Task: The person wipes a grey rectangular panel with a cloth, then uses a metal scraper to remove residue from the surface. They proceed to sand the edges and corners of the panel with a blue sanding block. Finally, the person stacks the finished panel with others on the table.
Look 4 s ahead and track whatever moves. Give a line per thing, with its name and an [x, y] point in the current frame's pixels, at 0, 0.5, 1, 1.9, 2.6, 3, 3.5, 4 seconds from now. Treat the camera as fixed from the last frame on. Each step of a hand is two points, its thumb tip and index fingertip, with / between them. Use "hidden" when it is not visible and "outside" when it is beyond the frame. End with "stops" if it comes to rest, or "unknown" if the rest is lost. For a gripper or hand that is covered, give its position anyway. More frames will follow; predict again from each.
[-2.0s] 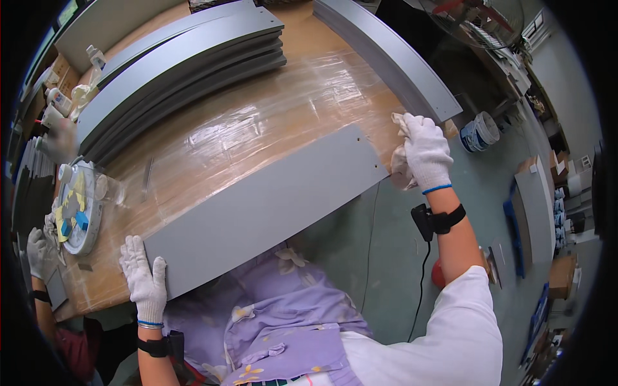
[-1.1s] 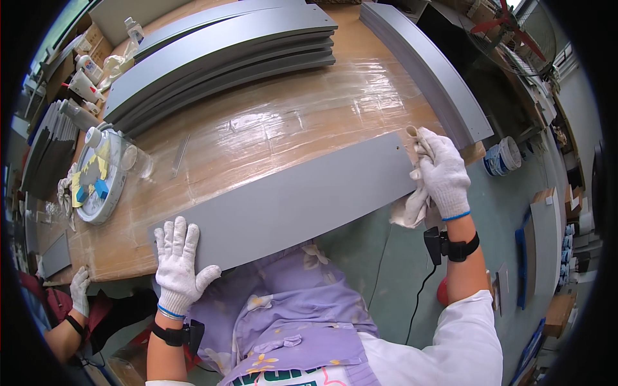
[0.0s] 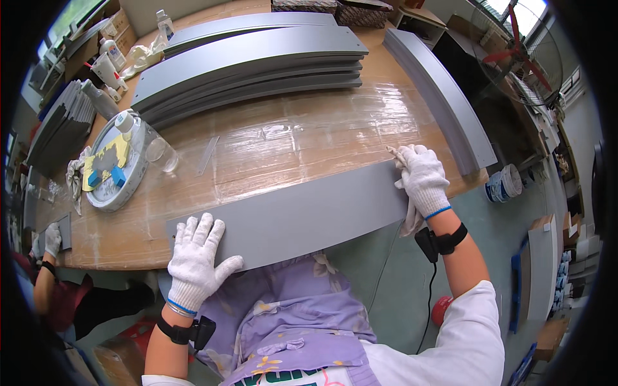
grey rectangular panel: [297, 215] [338, 210] [347, 206] [347, 206] [349, 205] [351, 199] [282, 224] [261, 217]
stained off-white cloth: [406, 188] [390, 175] [389, 177] [388, 178] [389, 178] [388, 177] [400, 185] [380, 194]
left hand: [240, 259]/[223, 223] [329, 185]/[341, 175] [331, 188]/[344, 177] [331, 187]/[343, 177] [334, 185]/[345, 177] [341, 190]/[346, 171] [197, 267]/[170, 240] [162, 170]/[122, 150]
right hand: [403, 174]/[401, 158] [395, 194]/[392, 167] [393, 201]/[391, 168] [396, 200]/[391, 169] [395, 205]/[391, 170] [396, 196]/[392, 168] [413, 183]/[399, 160] [381, 212]/[377, 179]

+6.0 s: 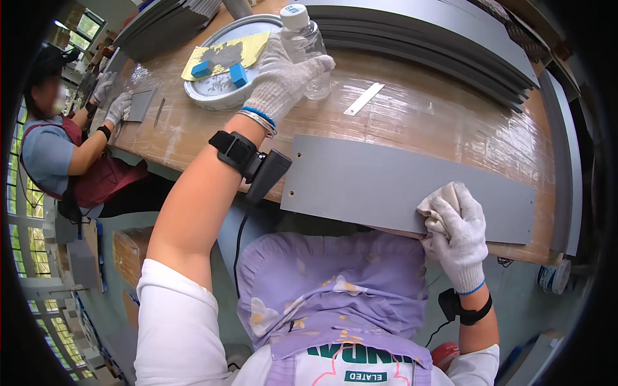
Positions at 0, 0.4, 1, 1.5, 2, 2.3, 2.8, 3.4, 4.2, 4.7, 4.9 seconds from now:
grey rectangular panel: [415, 188] [398, 186] [379, 174] [376, 178] [388, 180] [369, 175] [437, 192] [471, 203] [491, 205] [462, 200] [452, 201]
stained off-white cloth: [437, 207] [351, 216] [351, 217] [326, 209] [330, 212] [412, 195] [355, 212] [443, 226] [493, 244] [495, 228] [506, 255]
left hand: [325, 66]/[289, 36] [305, 166]/[305, 145] [308, 166]/[308, 147] [307, 165]/[307, 147] [303, 218]/[298, 202] [304, 216]/[297, 202] [303, 214]/[298, 199] [396, 227]/[398, 173] [430, 248]/[450, 197] [347, 225]/[353, 164] [309, 214]/[323, 168]
right hand: [434, 227]/[438, 201] [358, 237]/[344, 209] [331, 228]/[333, 209] [323, 225]/[319, 208] [319, 169]/[310, 148] [412, 141]/[412, 125] [363, 167]/[365, 146] [462, 203]/[467, 188] [517, 217]/[526, 211] [526, 197]/[536, 186] [538, 231]/[544, 219]

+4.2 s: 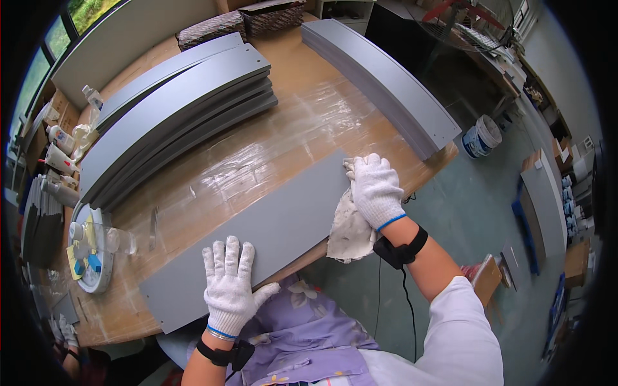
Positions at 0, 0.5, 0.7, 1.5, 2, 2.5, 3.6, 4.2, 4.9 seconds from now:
grey rectangular panel: [268, 232] [249, 245] [251, 247] [208, 229] [207, 234] [223, 285] [201, 305] [196, 303] [194, 305]
stained off-white cloth: [350, 222] [341, 209] [385, 208] [155, 278] [372, 143] [367, 189] [186, 338] [175, 252] [175, 252]
thin metal scraper blade: [153, 224] [153, 224] [153, 224] [153, 224] [153, 224] [153, 224] [153, 224] [153, 224] [147, 248]
left hand: [275, 288]/[247, 248] [214, 315]/[174, 281] [194, 323]/[167, 294] [159, 268]/[148, 265] [138, 295]/[136, 284] [152, 322]/[156, 310] [157, 343]/[166, 328] [179, 342]/[188, 330] [183, 346]/[193, 330]
right hand: [345, 184]/[351, 170] [341, 160]/[343, 140] [391, 162]/[388, 147] [166, 252]/[147, 234] [376, 107]/[365, 103] [347, 145]/[345, 126] [188, 361]/[169, 351] [156, 222]/[169, 201] [168, 213]/[173, 206]

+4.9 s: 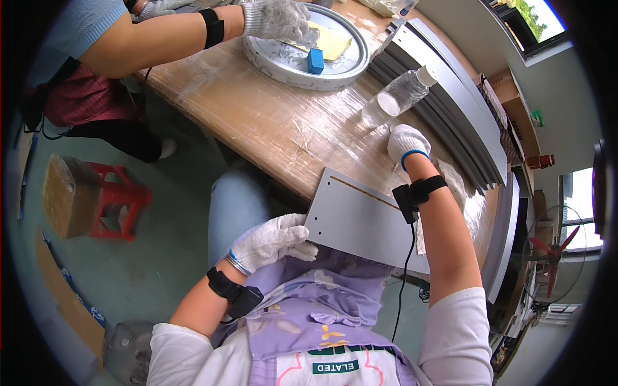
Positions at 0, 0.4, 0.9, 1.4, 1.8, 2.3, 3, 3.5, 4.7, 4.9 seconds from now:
grey rectangular panel: [384, 228] [381, 224] [397, 228] [400, 228] [399, 224] [399, 224] [394, 223] [390, 224] [386, 231] [378, 231]
thin metal scraper blade: [389, 147] [383, 151] [329, 197] [331, 195] [330, 175] [330, 175] [367, 201] [391, 218] [382, 198] [415, 223]
left hand: [306, 230]/[319, 225] [305, 234]/[319, 225] [307, 234]/[320, 226] [307, 233]/[320, 225] [308, 235]/[321, 226] [307, 232]/[319, 225] [270, 196]/[317, 217] [263, 193]/[312, 216] [249, 190]/[297, 209] [249, 187]/[295, 204]
right hand: [396, 143]/[397, 142] [386, 163]/[386, 158] [347, 216]/[335, 191] [347, 217]/[336, 193] [348, 198]/[336, 173] [347, 205]/[332, 180] [331, 242]/[312, 218] [383, 242]/[384, 219] [370, 225]/[378, 202] [314, 252]/[309, 228]

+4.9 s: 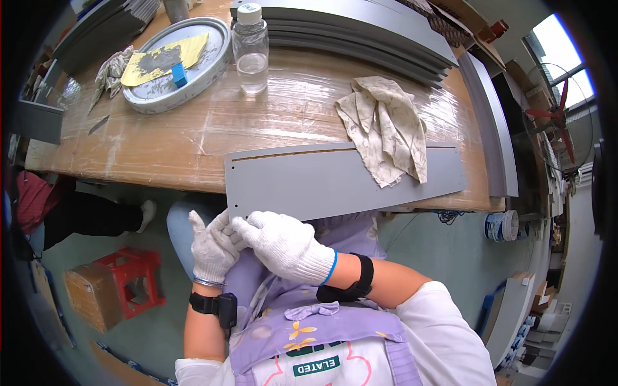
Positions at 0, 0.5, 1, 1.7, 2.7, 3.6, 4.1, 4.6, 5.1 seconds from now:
grey rectangular panel: [352, 180] [333, 179] [333, 179] [327, 182] [333, 184] hidden hidden [335, 181] [336, 183]
stained off-white cloth: [384, 128] [384, 128] [374, 102] [338, 94] stops
thin metal scraper blade: [358, 157] [454, 169] [454, 161] [436, 149] [393, 177] [426, 180] [442, 170] [409, 185] [401, 194]
left hand: [186, 212]/[237, 203] [269, 177]/[237, 132] [378, 128]/[376, 112] [266, 153]/[257, 121] [268, 158]/[252, 132] unknown
right hand: [261, 240]/[242, 221] [450, 182]/[456, 171] [452, 172]/[455, 165] [442, 163]/[444, 154] [406, 197]/[405, 176] [426, 203]/[430, 180] [434, 190]/[440, 175] [415, 209]/[417, 188] [405, 220]/[410, 194]

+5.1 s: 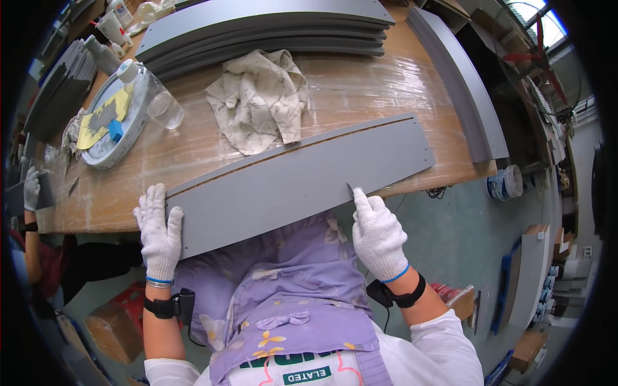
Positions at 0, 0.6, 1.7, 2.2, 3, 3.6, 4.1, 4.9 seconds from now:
grey rectangular panel: [304, 183] hidden hidden [303, 170] [299, 183] [287, 187] [276, 188] [262, 192]
thin metal scraper blade: [351, 190] [350, 184] [402, 174] [293, 187] [362, 142] [284, 181] [328, 156] [182, 232]
right hand: [363, 218]/[362, 188] [359, 215]/[356, 185] [406, 196]/[409, 175] [307, 203]/[301, 210] [364, 164]/[366, 150] [312, 195]/[304, 169] [327, 179]/[330, 152] [208, 252]/[184, 233]

